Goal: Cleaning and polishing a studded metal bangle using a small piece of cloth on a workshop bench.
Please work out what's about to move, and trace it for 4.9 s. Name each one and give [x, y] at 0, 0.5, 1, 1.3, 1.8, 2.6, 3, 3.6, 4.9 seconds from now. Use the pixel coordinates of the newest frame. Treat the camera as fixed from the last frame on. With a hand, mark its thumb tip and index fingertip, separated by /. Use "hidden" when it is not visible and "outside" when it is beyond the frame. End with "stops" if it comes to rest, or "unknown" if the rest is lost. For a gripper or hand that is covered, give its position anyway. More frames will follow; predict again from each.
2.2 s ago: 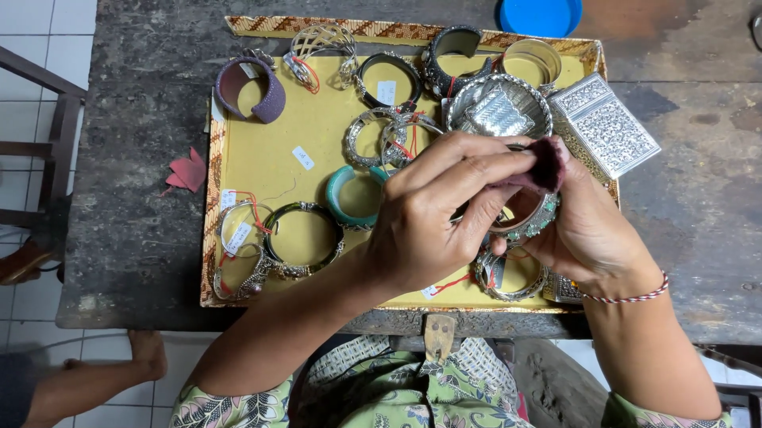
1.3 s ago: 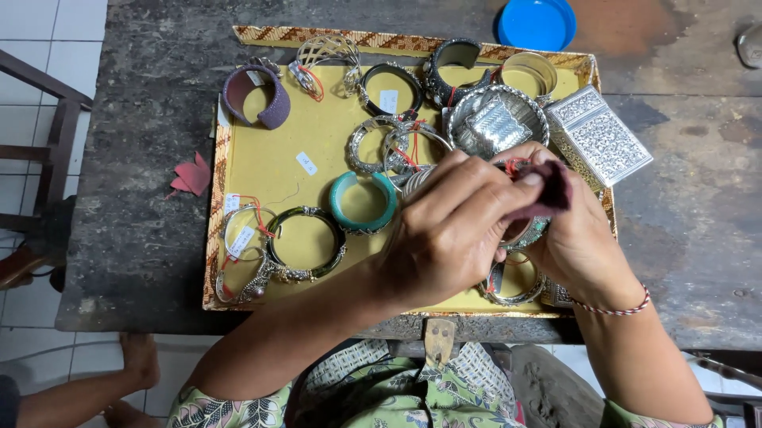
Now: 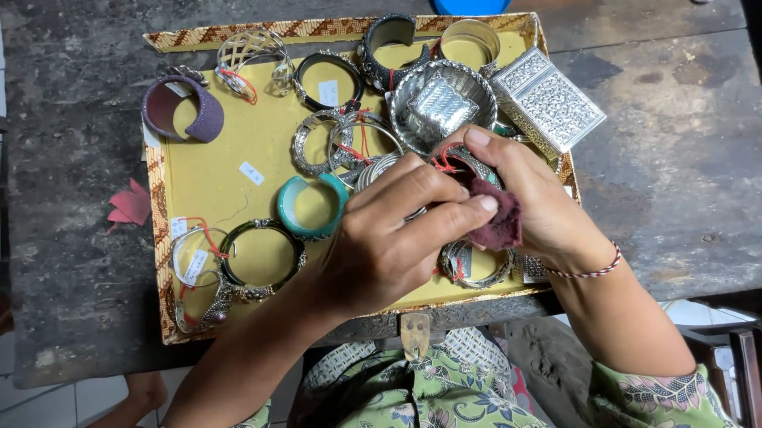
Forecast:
silver bangle with turquoise studs: [470, 181] [472, 182] [465, 174] [461, 192] [478, 180] [455, 161] [459, 164] [464, 173] [482, 175]
dark maroon polishing cloth: [495, 216] [503, 217] [491, 203] [433, 149] [442, 141] [475, 187] [488, 207] [506, 235] [485, 237]
left hand: [459, 197]/[485, 201] [478, 226]/[493, 207] [471, 202]/[476, 189] [413, 147]/[415, 144] [423, 145]/[420, 149] [459, 177]/[459, 179] [474, 202]/[475, 199] [482, 235]/[473, 248] [464, 221]/[460, 234]
right hand: [471, 137]/[441, 164] [469, 140]/[437, 158] [469, 130]/[432, 160] [450, 123]/[444, 167] [463, 140]/[468, 143] [460, 128]/[465, 152] [458, 139]/[455, 158] [461, 133]/[457, 155] [456, 148]/[489, 184]

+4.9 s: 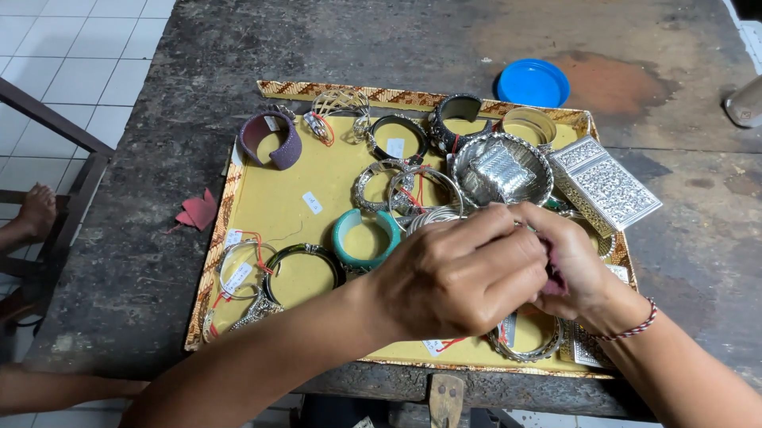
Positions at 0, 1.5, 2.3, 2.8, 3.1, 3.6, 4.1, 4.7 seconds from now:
silver bangle with turquoise studs: [531, 240] [563, 207] [536, 227] [552, 202] [548, 204] [544, 220] [521, 227] [539, 239]
dark maroon polishing cloth: [551, 273] [481, 213] [473, 201] [461, 182] [496, 230] [464, 198] [463, 180] [488, 214]
left hand: [533, 250]/[521, 272] [491, 207]/[490, 195] [492, 185]/[485, 184] [469, 184]/[472, 171] [502, 229]/[504, 218] [479, 198]/[476, 178] [469, 180]/[476, 156] [475, 197]/[487, 199]
right hand: [506, 212]/[538, 250] [585, 162]/[523, 168] [549, 180]/[500, 186] [575, 158]/[518, 167] [581, 169]/[528, 161] [567, 170]/[502, 170] [525, 177]/[515, 156] [530, 185]/[527, 219]

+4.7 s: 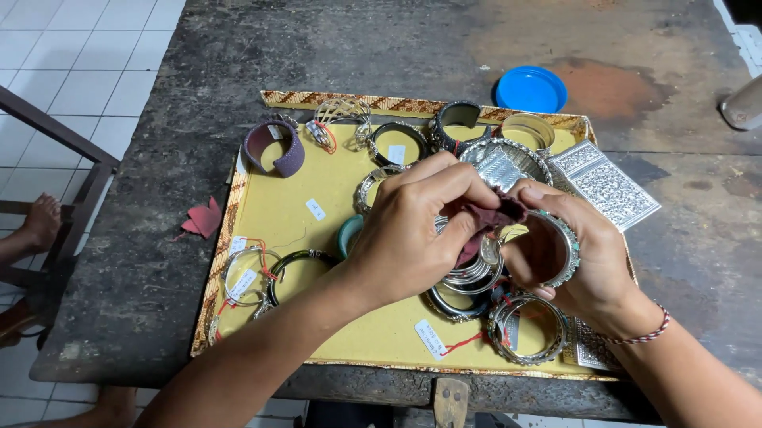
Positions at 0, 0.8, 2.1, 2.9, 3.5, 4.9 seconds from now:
silver bangle with turquoise studs: [539, 246] [536, 255] [519, 263] [520, 270] [532, 266] [521, 276]
dark maroon polishing cloth: [488, 222] [496, 205] [523, 274] [553, 301] [521, 245] [521, 287]
left hand: [474, 206]/[487, 208] [466, 199]/[489, 198] [543, 333]/[530, 312] [545, 315]/[540, 300] [511, 229]/[503, 249] [548, 330]/[534, 316]
right hand: [529, 193]/[527, 227] [524, 197]/[485, 230] [512, 226]/[479, 261] [504, 233]/[478, 266] [533, 211]/[510, 236] [516, 235]/[482, 270]

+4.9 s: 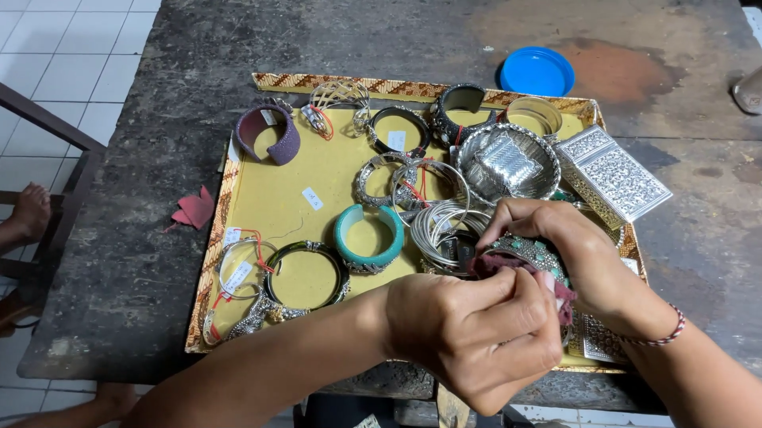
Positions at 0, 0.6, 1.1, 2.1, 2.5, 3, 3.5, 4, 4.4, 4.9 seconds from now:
silver bangle with turquoise studs: [526, 262] [541, 250] [553, 204] [540, 227] [567, 201] [556, 184] [525, 232] [534, 217] [544, 173] [539, 207]
dark maroon polishing cloth: [530, 273] [517, 217] [492, 185] [485, 165] [533, 189] [510, 174] [484, 198] [493, 202] [499, 183] [499, 193]
left hand: [560, 318]/[543, 304] [480, 216]/[496, 216] [493, 179]/[491, 181] [463, 175]/[476, 165] [514, 227]/[527, 188] [500, 198]/[512, 164] [498, 184]/[485, 182] [510, 205]/[501, 189] [493, 182]/[501, 142] [504, 184]/[484, 182]
right hand: [522, 220]/[485, 256] [570, 219]/[528, 203] [568, 169]/[540, 184] [536, 174]/[493, 199] [560, 157]/[529, 173] [595, 139]/[534, 140] [554, 201]/[504, 167] [552, 177]/[501, 158] [597, 120]/[516, 142] [582, 154]/[502, 181]

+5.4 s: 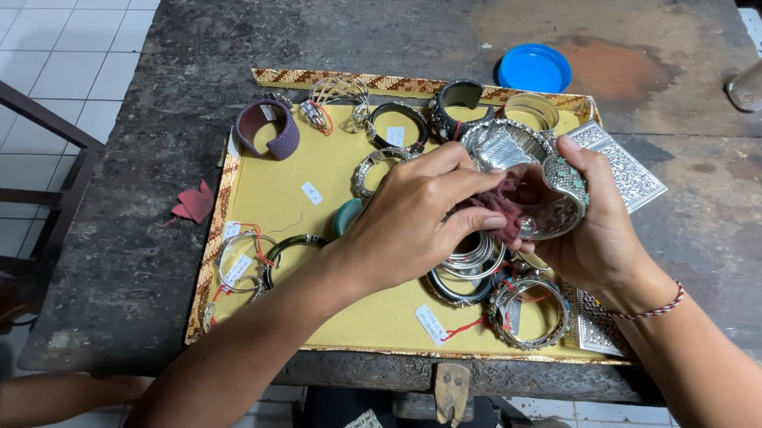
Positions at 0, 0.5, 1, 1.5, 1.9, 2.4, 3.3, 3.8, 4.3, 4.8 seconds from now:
silver bangle with turquoise studs: [548, 199] [553, 193] [545, 193] [534, 206] [539, 178] [546, 186] [531, 197] [523, 204] [545, 196] [522, 206]
dark maroon polishing cloth: [497, 209] [441, 116] [500, 186] [489, 210] [485, 160] [506, 172] [548, 240] [548, 220] [547, 240] [545, 199]
left hand: [500, 221]/[508, 169] [437, 121]/[448, 84] [497, 202]/[507, 174] [491, 224]/[509, 169] [488, 167]/[491, 133] [488, 183]/[501, 186] [518, 219]/[537, 239] [525, 222]/[528, 213] [531, 210]/[515, 241] [534, 212]/[528, 203]
right hand: [559, 139]/[520, 176] [587, 129]/[499, 182] [571, 135]/[509, 171] [557, 148]/[514, 182] [584, 128]/[507, 165] [582, 137]/[511, 170] [550, 153]/[537, 196] [545, 167]/[500, 183] [563, 151]/[512, 169] [548, 170]/[497, 177]

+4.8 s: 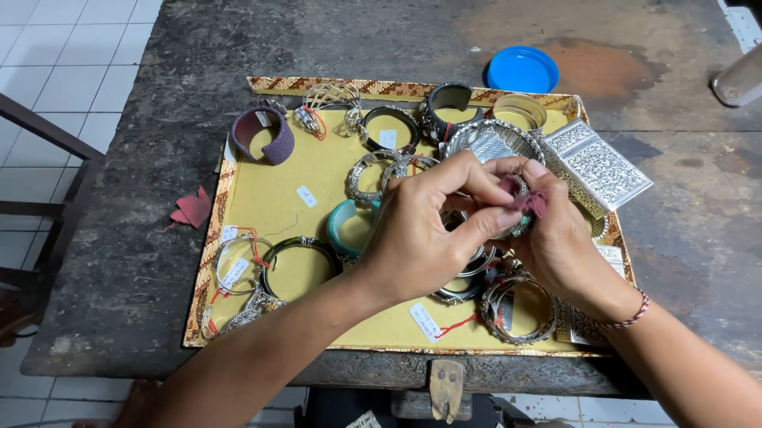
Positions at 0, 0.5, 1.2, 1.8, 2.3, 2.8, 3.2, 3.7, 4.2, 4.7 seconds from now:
silver bangle with turquoise studs: [508, 208] [525, 198] [517, 197] [503, 215] [518, 198] [504, 219] [520, 199] [510, 205] [481, 208] [489, 214]
dark maroon polishing cloth: [525, 201] [523, 239] [526, 223] [511, 191] [524, 227] [511, 190] [532, 243] [523, 216] [478, 177] [490, 179]
left hand: [515, 213]/[509, 205] [483, 217]/[497, 239] [508, 226]/[496, 227] [507, 204]/[488, 201] [519, 230]/[498, 231] [506, 205]/[482, 212] [497, 224]/[511, 244] [517, 221]/[502, 218] [474, 174]/[455, 178] [485, 183]/[468, 185]
right hand: [532, 172]/[484, 180] [543, 154]/[502, 171] [532, 158]/[489, 176] [533, 168]/[482, 176] [545, 164]/[490, 176] [533, 184]/[481, 184] [531, 160]/[486, 187] [535, 172]/[486, 185] [521, 196]/[493, 151] [519, 189]/[468, 178]

